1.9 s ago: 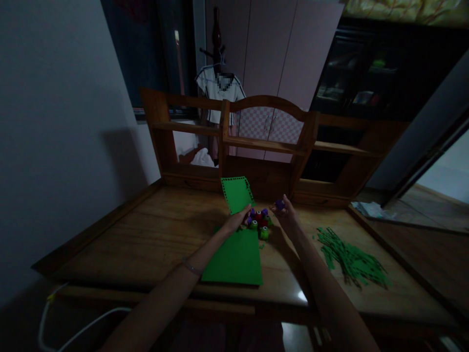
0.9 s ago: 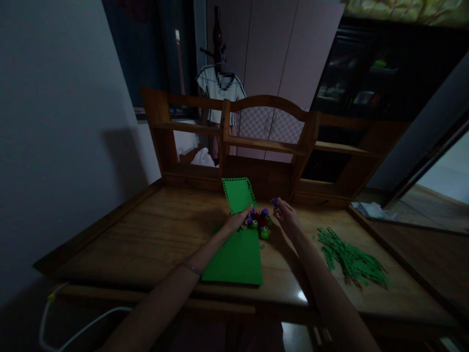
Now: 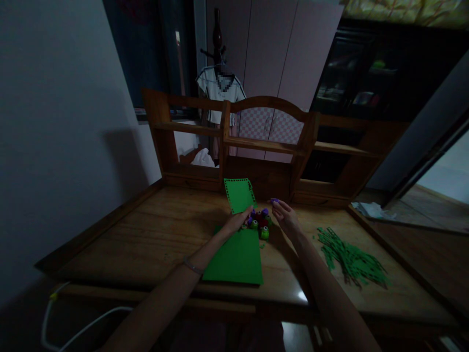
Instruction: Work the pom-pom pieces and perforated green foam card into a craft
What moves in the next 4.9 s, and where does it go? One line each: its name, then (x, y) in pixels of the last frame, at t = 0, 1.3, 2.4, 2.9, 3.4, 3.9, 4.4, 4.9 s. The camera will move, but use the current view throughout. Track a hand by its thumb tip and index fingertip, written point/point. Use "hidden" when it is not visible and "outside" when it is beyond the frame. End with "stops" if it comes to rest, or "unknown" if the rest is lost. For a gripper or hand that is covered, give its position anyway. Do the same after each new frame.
green card with perforated border: (240, 197) (244, 197) (250, 199) (252, 201) stops
small purple craft punch: (275, 202) (263, 210) stops
left hand: (252, 206)/(248, 222) (257, 212)/(254, 222) (257, 210)/(258, 208) stops
right hand: (275, 204)/(275, 201) (266, 208)/(263, 211) (261, 217)/(259, 218) stops

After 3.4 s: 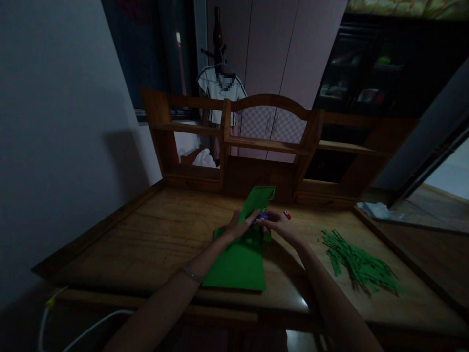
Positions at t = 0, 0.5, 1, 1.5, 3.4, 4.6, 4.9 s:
green card with perforated border: (255, 202) (256, 201) (257, 203) (257, 202) (254, 203) (243, 192) (244, 193)
small purple craft punch: (263, 216) (263, 216) (263, 217) (265, 216) (266, 213) (283, 205) (289, 205)
left hand: (258, 211)/(261, 213) (259, 211)/(261, 212) (259, 211)/(261, 214) (259, 211)/(262, 212) (255, 207)/(256, 216) (252, 206)/(252, 217) (252, 206)/(251, 219)
right hand: (260, 221)/(257, 218) (261, 221)/(258, 219) (261, 220)/(258, 220) (261, 219)/(259, 220) (265, 215)/(263, 216) (290, 199)/(283, 206) (294, 200)/(287, 207)

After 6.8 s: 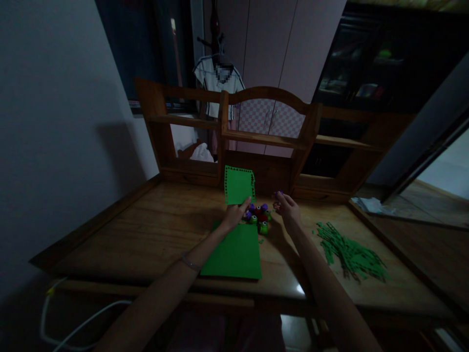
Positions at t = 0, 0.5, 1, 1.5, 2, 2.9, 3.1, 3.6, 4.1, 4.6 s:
green card with perforated border: (239, 186) (238, 187) (241, 187) (243, 186) (243, 185) (249, 188) (253, 189) stops
small purple craft punch: (280, 198) (269, 202) (274, 198) (273, 196) (262, 200) stops
right hand: (280, 196)/(278, 196) (275, 194)/(268, 202) (281, 192)/(273, 198) (279, 195)/(272, 195) (263, 205)/(262, 199) stops

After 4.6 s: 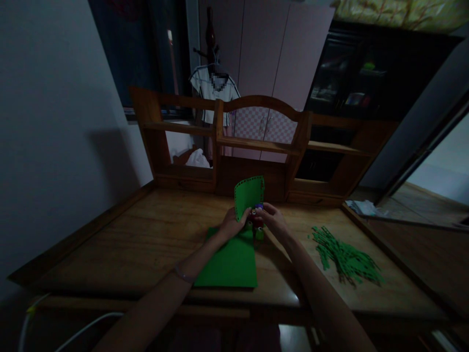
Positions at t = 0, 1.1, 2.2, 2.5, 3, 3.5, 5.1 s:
green card with perforated border: (249, 197) (245, 197) (239, 194) stops
small purple craft punch: (259, 207) (256, 210) (272, 204) (276, 206) (276, 206) (278, 208) (272, 208)
right hand: (258, 211)/(257, 207) (256, 214)/(255, 212) (277, 197)/(268, 206) (279, 199)/(271, 209) (278, 199)/(272, 211) (279, 199)/(280, 216) (275, 198)/(276, 213)

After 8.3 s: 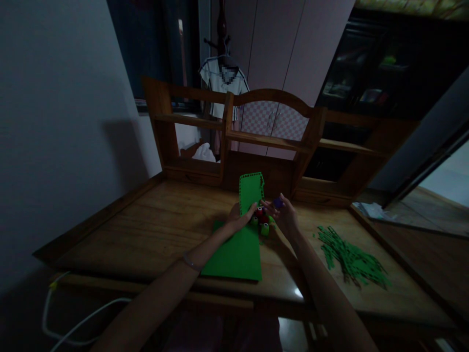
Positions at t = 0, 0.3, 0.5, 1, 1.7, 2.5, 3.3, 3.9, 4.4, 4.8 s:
green card with perforated border: (251, 192) (249, 191) (248, 191) (249, 191) (250, 190) (250, 190) (250, 191) (249, 189) (244, 186) (249, 189)
small purple craft punch: (278, 203) (279, 202) (277, 203) (275, 203) (275, 203) (276, 203) (276, 202) (276, 201) (266, 202) (263, 204)
right hand: (281, 196)/(277, 202) (282, 196)/(278, 202) (281, 195)/(275, 201) (279, 196)/(274, 199) (279, 196)/(274, 198) (280, 196)/(276, 198) (280, 196)/(274, 199) (282, 195)/(274, 198) (266, 206)/(264, 204) (262, 209)/(260, 206)

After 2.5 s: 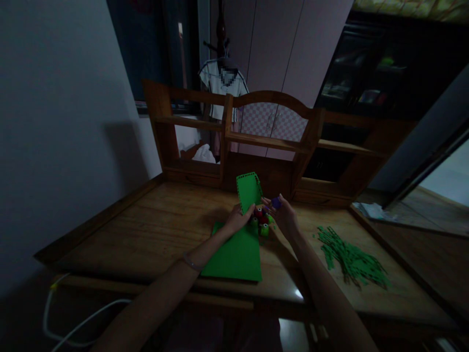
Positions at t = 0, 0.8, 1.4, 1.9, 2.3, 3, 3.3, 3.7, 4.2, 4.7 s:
small purple craft punch: (276, 203) (275, 202) (275, 201) (266, 203) (262, 205) (262, 204) (262, 204) (263, 203) stops
left hand: (254, 205)/(255, 211) (255, 206)/(256, 209) (254, 204)/(255, 208) (251, 200)/(253, 204) (254, 202)/(255, 203) (256, 203)/(256, 203) (256, 204)/(257, 202) (258, 208)/(259, 204) stops
right hand: (280, 196)/(275, 199) (280, 196)/(274, 200) (281, 196)/(273, 198) (265, 207)/(264, 205) (261, 210)/(260, 207) (262, 209)/(260, 207) (262, 208)/(261, 205) (263, 207)/(261, 205) (265, 207)/(264, 206) (269, 205)/(270, 202)

